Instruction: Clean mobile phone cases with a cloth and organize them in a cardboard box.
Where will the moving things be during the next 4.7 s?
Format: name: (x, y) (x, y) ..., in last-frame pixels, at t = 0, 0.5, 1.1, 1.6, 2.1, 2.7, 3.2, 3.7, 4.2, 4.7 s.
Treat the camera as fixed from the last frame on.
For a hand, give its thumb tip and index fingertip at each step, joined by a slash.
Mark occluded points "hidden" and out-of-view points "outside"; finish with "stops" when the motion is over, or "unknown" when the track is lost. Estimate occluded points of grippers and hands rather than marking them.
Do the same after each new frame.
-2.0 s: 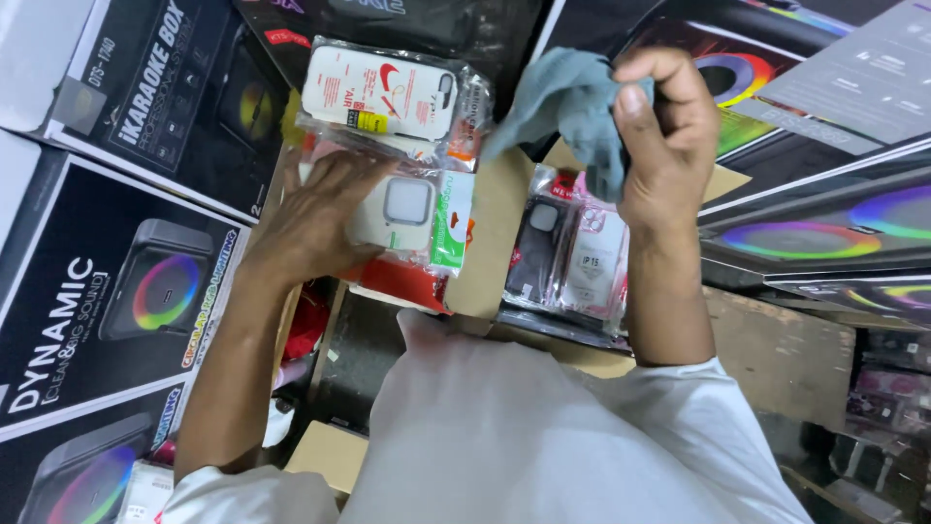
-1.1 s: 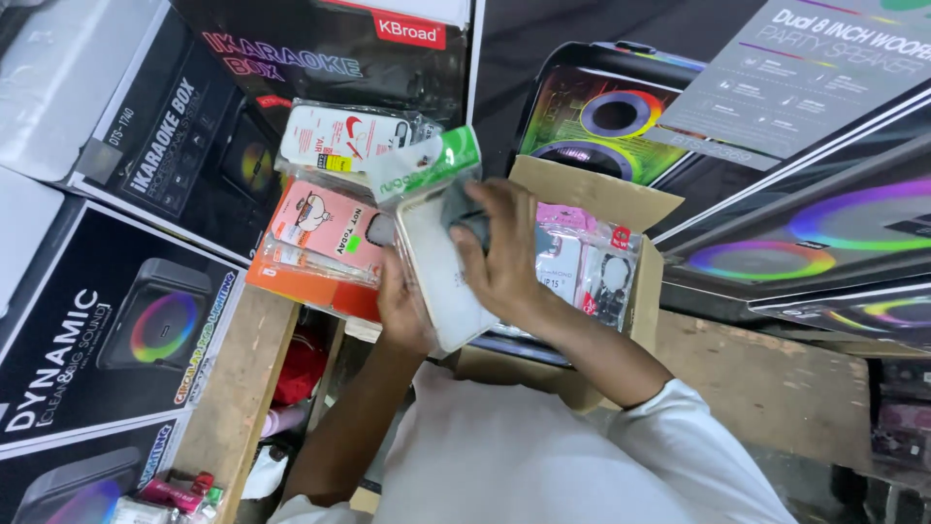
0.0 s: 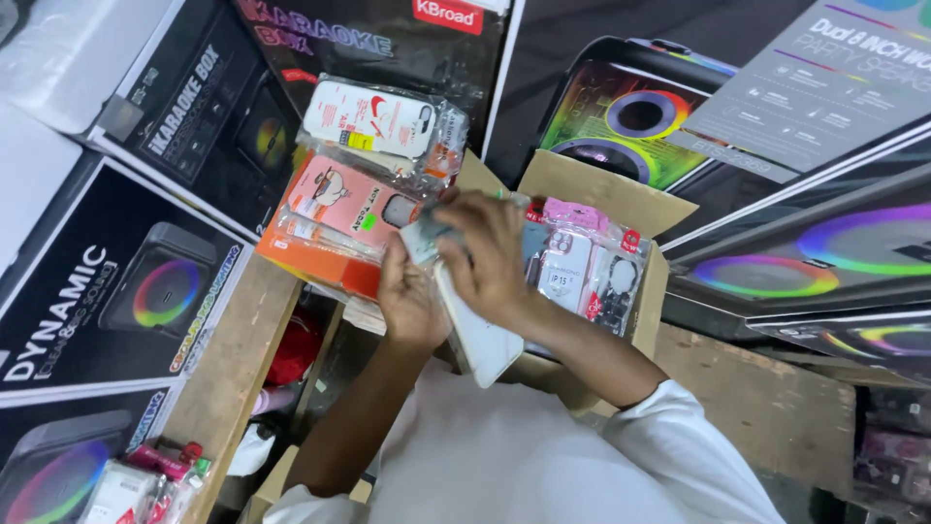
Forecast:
grey-blue cleaning cloth: (444, 230) (448, 235) (446, 257) (455, 233) (495, 228) (540, 224) (509, 249) (500, 236) (473, 283) (380, 199)
cream phone case in green-topped bag: (468, 313) (467, 331) (442, 351) (449, 336) (443, 324) (486, 278) (489, 218) (492, 255) (293, 186) (94, 235)
left hand: (389, 229)/(433, 233) (433, 273)/(452, 263) (444, 322)/(455, 302) (449, 314)/(457, 281) (421, 296)/(429, 257) (408, 259)/(397, 187) (425, 229)/(465, 217) (453, 227)/(478, 212) (205, 197)/(225, 162) outside
right hand: (440, 241)/(431, 208) (435, 234)/(430, 209) (436, 262)/(426, 242) (446, 232)/(441, 213) (490, 231)/(492, 208) (507, 254)/(521, 216) (459, 297)/(446, 261) (493, 241)/(490, 215) (432, 311)/(428, 314) (347, 237)/(340, 204)

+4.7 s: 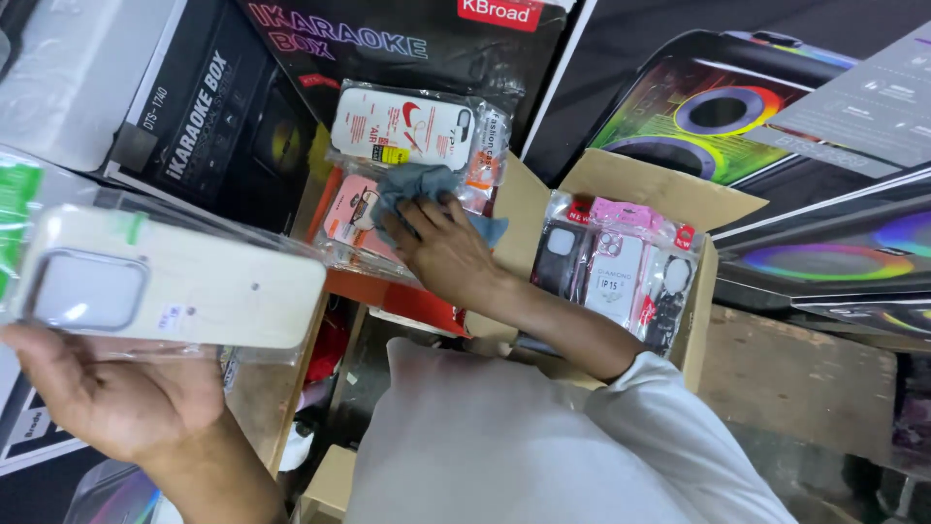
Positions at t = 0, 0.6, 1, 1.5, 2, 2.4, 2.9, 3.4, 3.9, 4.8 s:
grey-blue cleaning cloth: (422, 201) (429, 215) (429, 215) (429, 215) (429, 215) (429, 215) (429, 215) (433, 229) (447, 200) (564, 164)
cream phone case in green-topped bag: (160, 277) (526, 272) (639, 305) (749, 309) (716, 312) (644, 282) stops
bagged white Nike phone case: (407, 128) (407, 128) (407, 128) (407, 128) (407, 128) (407, 128) (407, 128) (421, 147) (381, 123) (490, 246)
left hand: (18, 342)/(32, 272) (454, 265)/(436, 224) (596, 338)/(599, 279) (616, 323)/(601, 266) (634, 344)/(637, 300) (603, 350)/(596, 309) (400, 182)/(430, 153) (423, 185)/(444, 129) (390, 209)/(376, 84) (447, 257)/(473, 245)
right hand: (397, 246)/(387, 211) (534, 321)/(561, 268) (616, 343)/(638, 313) (751, 345)/(753, 320) (657, 331)/(672, 301) (607, 321)/(640, 278) (536, 292)/(537, 254) (426, 285)/(422, 247) (451, 253)/(443, 231) (590, 210)/(577, 167)

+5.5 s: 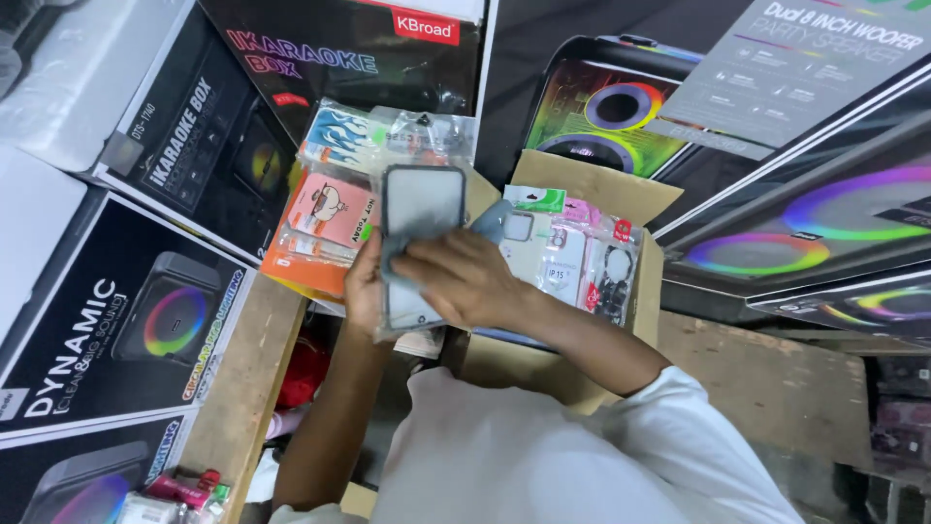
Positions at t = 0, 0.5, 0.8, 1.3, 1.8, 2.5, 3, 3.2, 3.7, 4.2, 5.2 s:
grey-blue cleaning cloth: (436, 247) (459, 210) (487, 220) (521, 192) (443, 222) (454, 178) (429, 211) (434, 222) (351, 249) (267, 194) (410, 126)
bagged white Nike phone case: (422, 240) (439, 234) (433, 234) (460, 250) (454, 250) (458, 271) (441, 271) (423, 265) (364, 301) (298, 304) (583, 281)
left hand: (368, 235)/(405, 228) (444, 253)/(424, 197) (481, 280)/(359, 192) (457, 264)/(449, 224) (364, 253)/(424, 237) (400, 246)/(442, 221) (363, 231)/(412, 222) (374, 234)/(417, 216) (291, 267)/(370, 283) (266, 306)/(296, 281) (554, 310)/(565, 263)
right hand: (416, 283)/(390, 259) (440, 221)/(459, 161) (470, 219)/(476, 179) (489, 194)/(535, 177) (432, 248)/(426, 203) (454, 193)/(447, 157) (432, 252)/(419, 217) (433, 254)/(426, 222) (360, 294)/(349, 265) (291, 235)/(271, 215) (584, 303)/(605, 269)

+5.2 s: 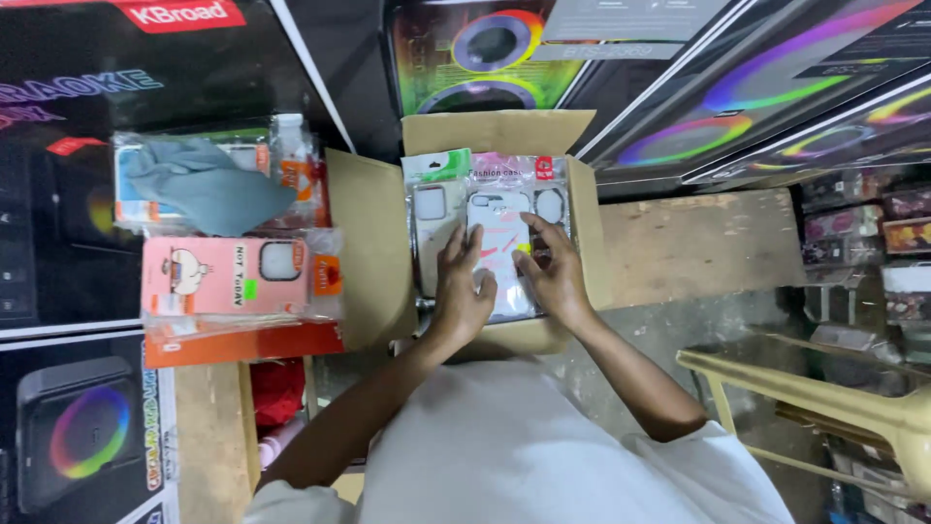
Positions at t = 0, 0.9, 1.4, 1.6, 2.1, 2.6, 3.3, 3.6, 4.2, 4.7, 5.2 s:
grey-blue cleaning cloth: (204, 182) (204, 182) (108, 238) (122, 236) (166, 123) outside outside outside outside outside outside
bagged white Nike phone case: (502, 250) (502, 246) (475, 239) stops
bagged pink 'Not Today' phone case: (228, 275) (228, 275) (249, 299) (245, 298) (36, 334) (273, 333) (205, 399) (226, 373) (152, 401) (154, 354) (130, 369)
left hand: (490, 279)/(480, 229) (421, 305)/(438, 271) (268, 344)/(243, 275) (262, 344)/(247, 268) outside/(50, 283) (178, 330)/(200, 301) (177, 430)/(138, 341) (199, 414)/(199, 347) (44, 394)/(106, 359) (85, 467)/(140, 366) (55, 451)/(92, 367)
right hand: (515, 259)/(523, 217) (503, 245)/(513, 199) (206, 252)/(175, 208) (194, 242)/(144, 205) (255, 112)/(232, 24) (123, 342)/(57, 293) (126, 381)/(89, 346) (132, 356)/(95, 326) (128, 460)/(86, 376) (85, 468)/(86, 449) (70, 460)/(27, 417)

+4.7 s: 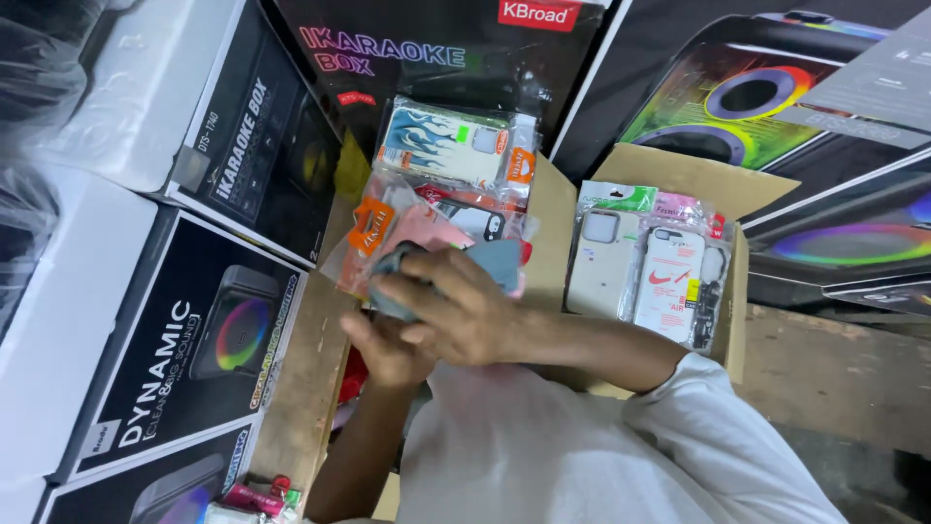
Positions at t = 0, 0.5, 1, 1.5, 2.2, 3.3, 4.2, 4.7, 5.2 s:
grey-blue cleaning cloth: (429, 274) (439, 262) (454, 288) (408, 213) (459, 288) (500, 296) (510, 302) stops
bagged pink 'Not Today' phone case: (415, 262) (401, 266) (414, 272) (441, 310) (401, 279) (391, 261) (399, 266) (409, 260) (408, 264)
left hand: (342, 327)/(404, 267) (330, 304)/(394, 250) (339, 262)/(394, 252) (381, 313)/(407, 289) (331, 274)/(402, 222) (323, 265)/(357, 237) (336, 259)/(414, 218) (349, 247)/(428, 207) (349, 255)/(422, 212)
right hand: (377, 324)/(390, 309) (383, 312)/(363, 266) (417, 358)/(386, 329) (414, 242)/(396, 192) (444, 329)/(425, 308) (480, 340)/(458, 323) (483, 353)/(460, 343) (498, 347)/(476, 335) (495, 348)/(473, 337)

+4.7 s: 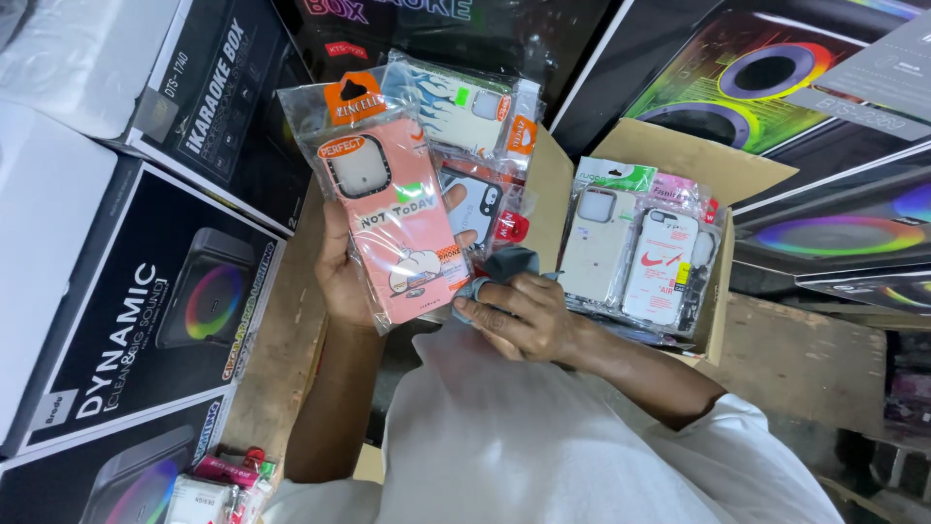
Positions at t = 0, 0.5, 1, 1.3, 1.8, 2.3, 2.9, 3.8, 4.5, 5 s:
grey-blue cleaning cloth: (498, 272) (497, 275) (492, 279) (458, 257) (471, 208) (450, 200) (451, 85) (451, 85) (451, 85) (419, 76)
bagged pink 'Not Today' phone case: (393, 218) (389, 221) (414, 228) (461, 245) (457, 274) (449, 287) (378, 270) (755, 284) (744, 293) (800, 278)
bagged black-framed phone case with red tag: (468, 207) (468, 207) (468, 207) (468, 207) (468, 207) (468, 207) (468, 207) (468, 207) (468, 207) (481, 231)
left hand: (328, 201)/(416, 163) (327, 210)/(409, 169) (324, 240)/(393, 199) (413, 250)/(465, 242) (417, 279)/(455, 248) (407, 268)/(461, 238) (298, 267)/(343, 240) (705, 303)/(715, 270) (699, 291)/(728, 253) (434, 254)/(466, 184)
right hand: (482, 317)/(459, 303) (478, 318)/(456, 305) (437, 336)/(423, 329) (428, 294)/(418, 276) (466, 207)/(451, 179) (439, 204)/(429, 174) (424, 236)/(411, 167) (720, 306)/(735, 275) (730, 284)/(756, 252) (496, 116)/(478, 93)

